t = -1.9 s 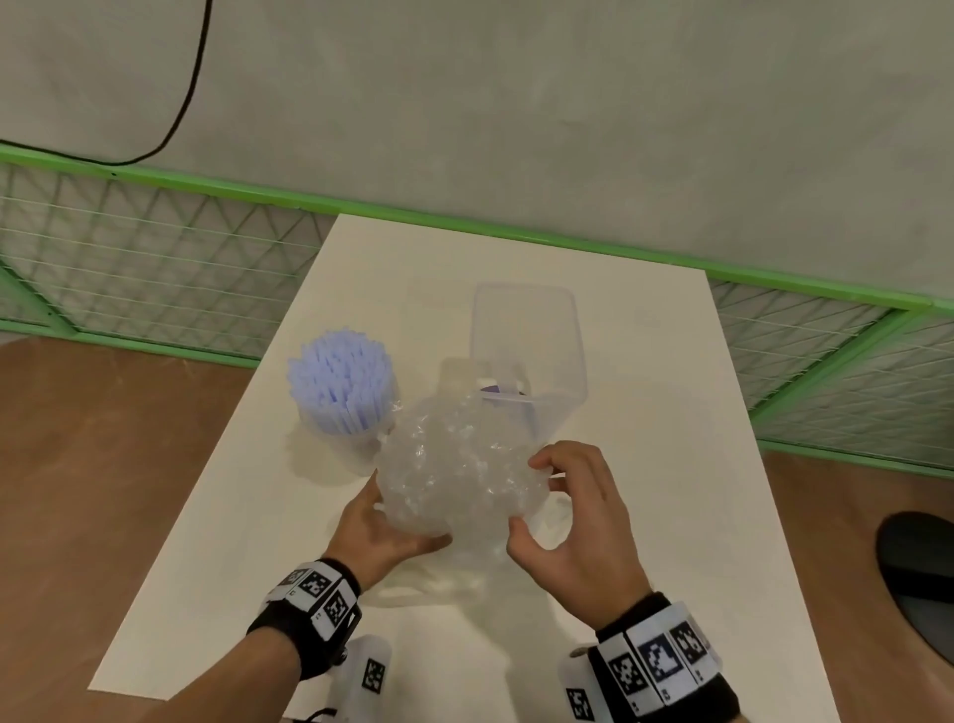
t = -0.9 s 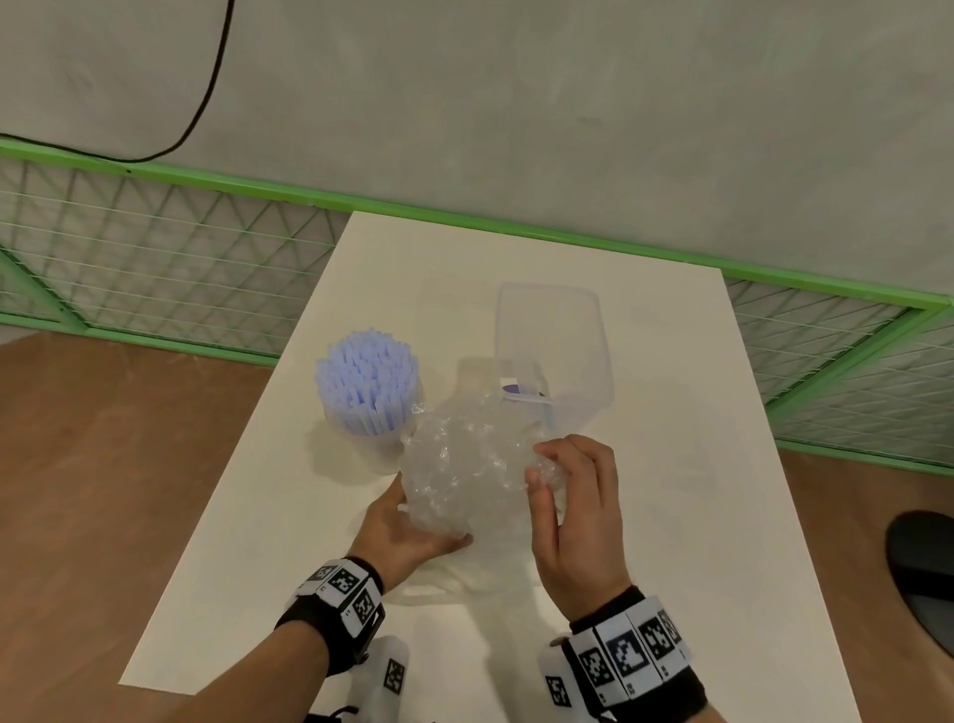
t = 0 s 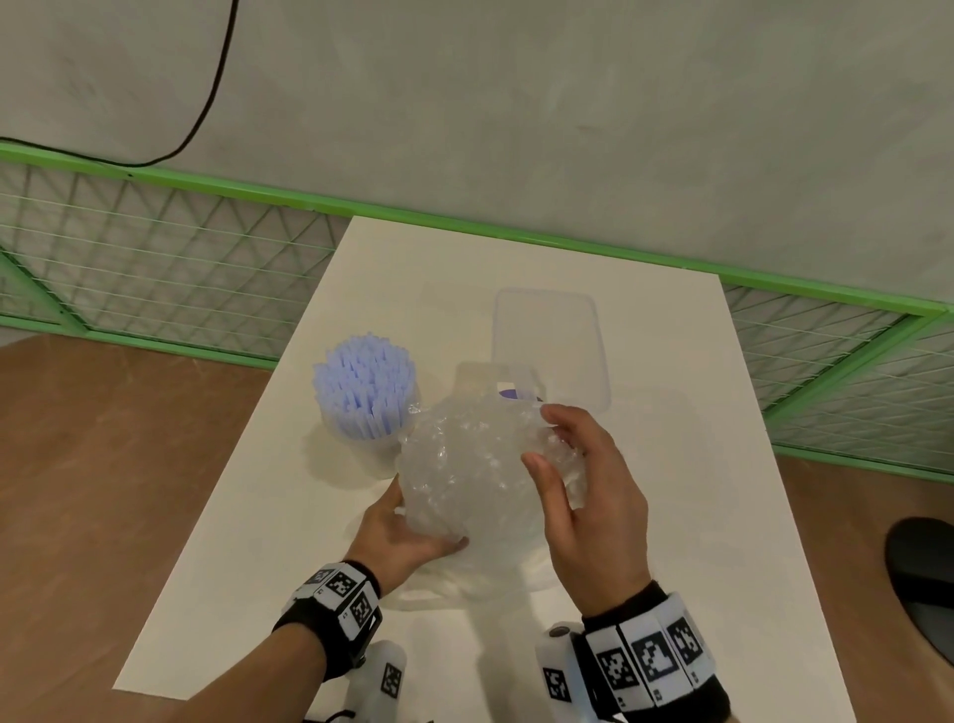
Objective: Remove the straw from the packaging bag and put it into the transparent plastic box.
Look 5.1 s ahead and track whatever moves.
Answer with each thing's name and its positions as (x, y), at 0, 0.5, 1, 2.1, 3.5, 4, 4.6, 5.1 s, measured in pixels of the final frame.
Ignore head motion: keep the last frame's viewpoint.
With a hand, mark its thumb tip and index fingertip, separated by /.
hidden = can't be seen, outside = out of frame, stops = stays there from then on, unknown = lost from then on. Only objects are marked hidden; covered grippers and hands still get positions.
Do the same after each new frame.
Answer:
handful of clear straws: (563, 462) (578, 454) (731, 262) (518, 347) (518, 347) (518, 347) (518, 347) hidden
handful of clear straws: hidden hidden hidden hidden (543, 444) (566, 443) (725, 259) (537, 350)
right hand: (533, 456)/(547, 414) (579, 407)/(589, 375) (934, 31)/(876, 64) (535, 491)/(528, 446) (536, 447)/(529, 418) (556, 403)/(555, 390) (848, 69)/(881, 53) (524, 333)/(522, 277)

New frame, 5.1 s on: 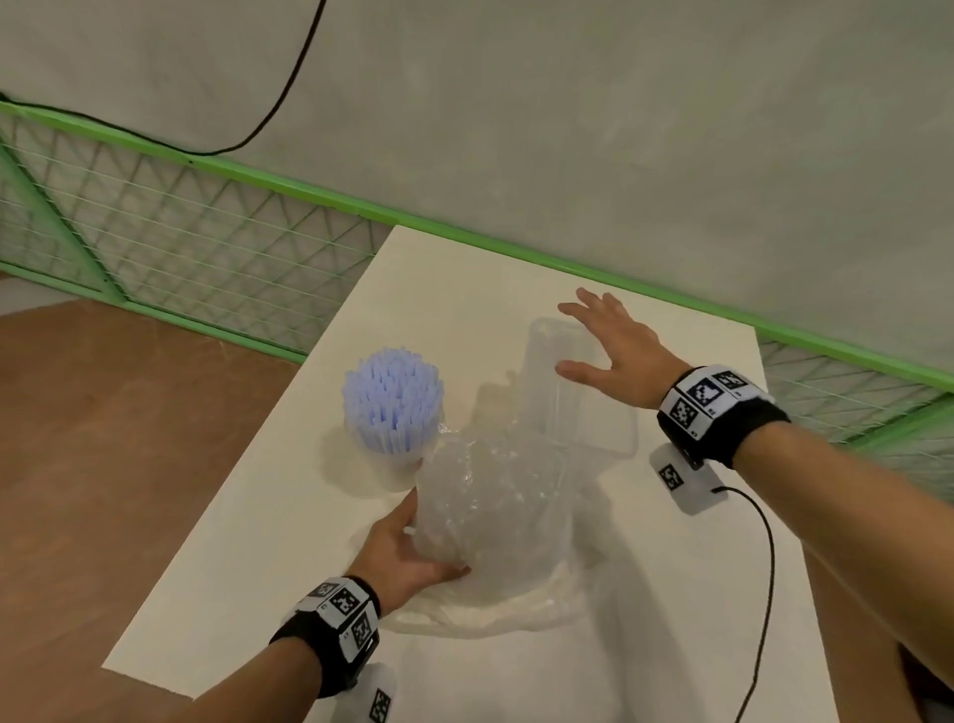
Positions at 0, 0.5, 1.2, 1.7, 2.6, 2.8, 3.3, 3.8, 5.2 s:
large bundle of clear straws: (492, 504) (491, 506) (489, 501) (483, 497) (478, 497) (476, 497) (473, 496) (476, 497) (486, 503)
handful of clear straws: hidden hidden hidden hidden hidden hidden (547, 535) (567, 527) hidden
right hand: (556, 367)/(560, 310) (551, 338)/(538, 317) (605, 335)/(581, 308) (509, 568)/(539, 442) (493, 549)/(530, 502) (508, 533)/(532, 511) (539, 524)/(527, 492) (548, 499)/(550, 489) (559, 395)/(567, 321)

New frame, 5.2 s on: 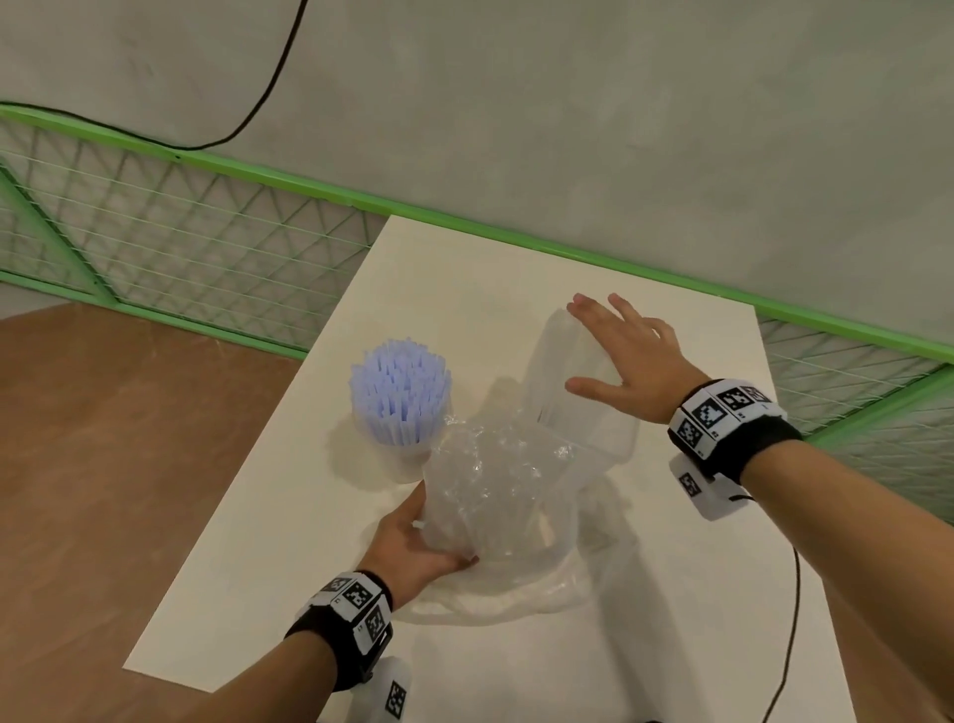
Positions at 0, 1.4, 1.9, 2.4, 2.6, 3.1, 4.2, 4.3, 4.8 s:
large bundle of clear straws: (496, 490) (493, 489) (501, 502) (498, 505) (507, 515) (504, 490) (480, 475) (477, 473) (473, 470)
left hand: (475, 565)/(456, 497) (480, 579)/(455, 494) (486, 578)/(458, 452) (492, 582)/(471, 420) (496, 600)/(486, 432) (492, 558)/(488, 457) (493, 545)/(468, 464) stops
right hand: (566, 381)/(572, 306) (679, 488)/(660, 444) (476, 603)/(570, 453) (494, 580)/(519, 475) (492, 580)/(536, 444) (509, 550)/(531, 440) (524, 516)/(552, 472) (529, 513)/(550, 473) (550, 493)/(552, 474)

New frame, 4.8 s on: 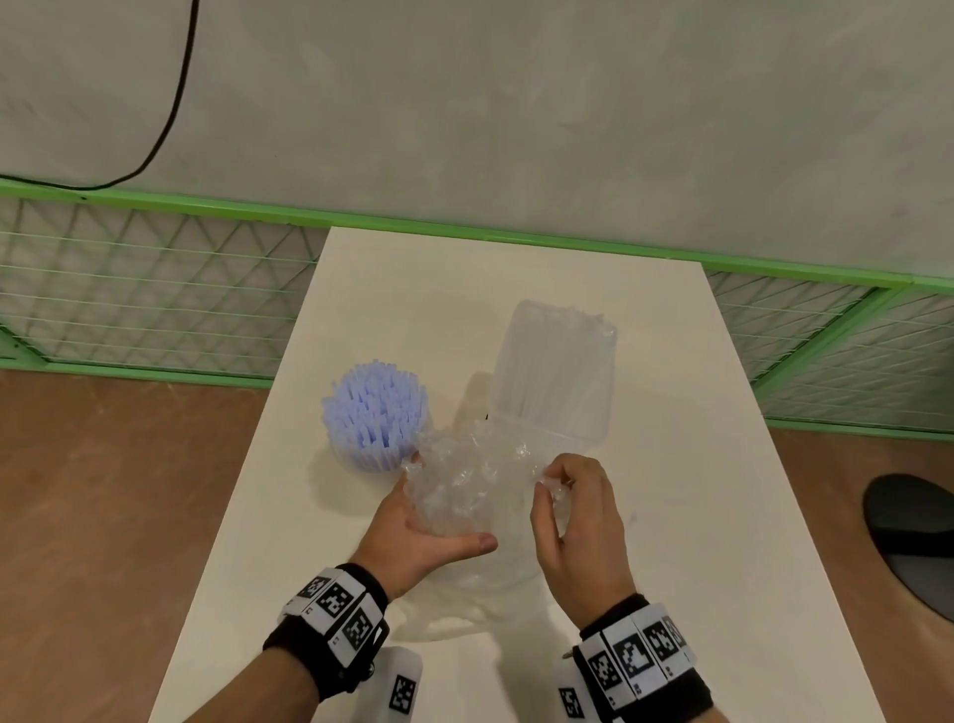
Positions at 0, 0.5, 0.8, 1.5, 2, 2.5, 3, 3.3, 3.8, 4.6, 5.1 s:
handful of clear straws: (553, 495) (552, 487) (559, 480) (650, 415) (732, 350) hidden hidden hidden hidden hidden hidden
handful of clear straws: hidden hidden hidden hidden hidden hidden hidden hidden hidden (543, 488) (531, 509)
right hand: (545, 491)/(544, 472) (536, 476)/(540, 454) (548, 462)/(551, 446) (674, 330)/(691, 311) (910, 207)/(894, 209) (555, 345)/(540, 314) (514, 494)/(512, 406) (498, 529)/(523, 456) (516, 507)/(519, 468) (526, 491)/(521, 459) (508, 510)/(511, 483)

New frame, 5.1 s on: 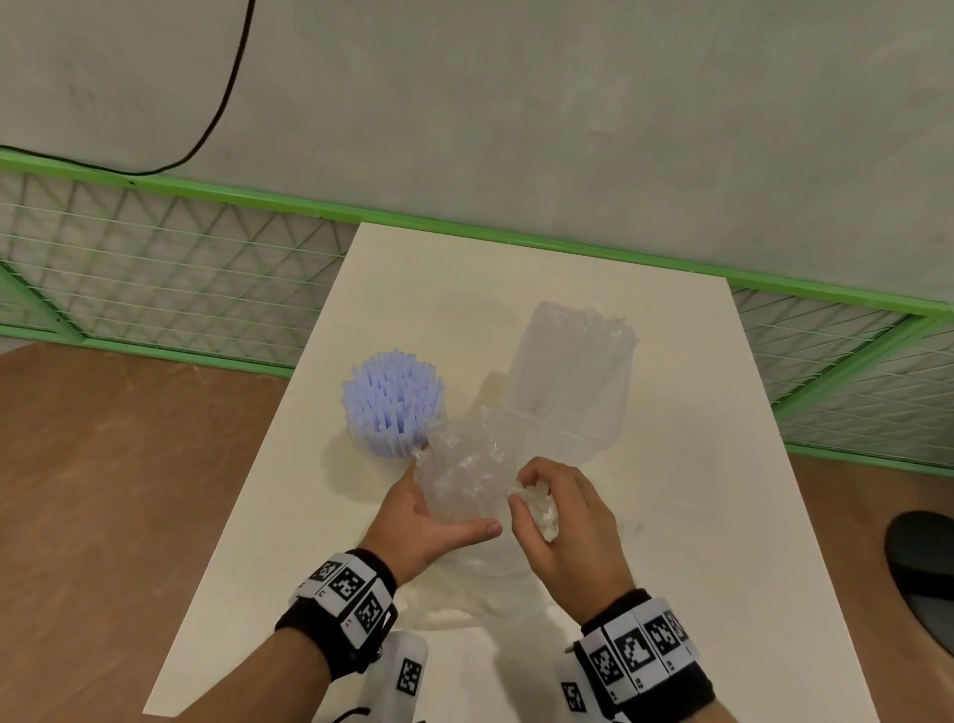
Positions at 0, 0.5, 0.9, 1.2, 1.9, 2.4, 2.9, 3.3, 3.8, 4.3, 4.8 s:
handful of clear straws: (538, 504) (585, 471) (724, 298) (593, 360) hidden hidden hidden hidden hidden hidden hidden
handful of clear straws: hidden hidden hidden hidden hidden hidden (539, 480) (540, 485) (688, 360) (586, 365) hidden
right hand: (515, 504)/(520, 477) (575, 433)/(593, 408) (832, 171)/(868, 160) (579, 316)/(593, 307) (538, 427)/(513, 375) (513, 488)/(512, 457) (520, 470)/(515, 461) (521, 477)/(513, 454) (745, 248)/(761, 203) (579, 321)/(573, 292) (539, 378)/(536, 320)

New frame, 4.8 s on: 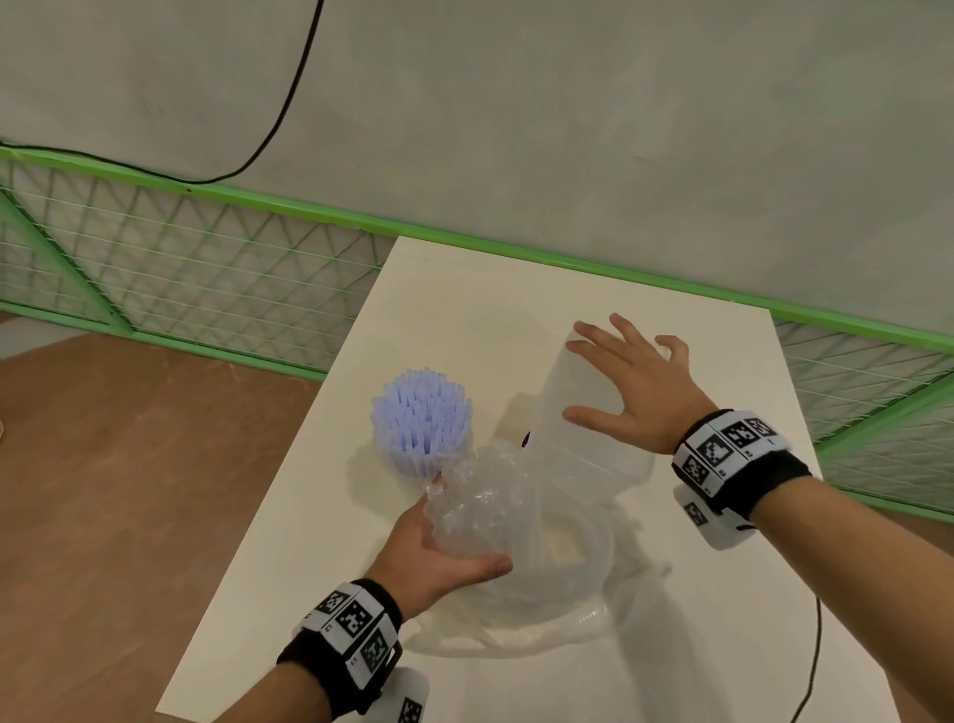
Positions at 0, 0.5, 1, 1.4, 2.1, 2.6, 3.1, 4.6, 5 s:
handful of clear straws: hidden hidden hidden hidden hidden hidden (549, 526) (751, 408) (639, 370)
right hand: (569, 407)/(569, 346) (561, 431)/(543, 367) (560, 384)/(570, 345) (584, 371)/(572, 334) (503, 571)/(527, 442) (529, 533)/(532, 458) (523, 542)/(527, 492) (845, 279)/(891, 241) (647, 301)/(644, 282)

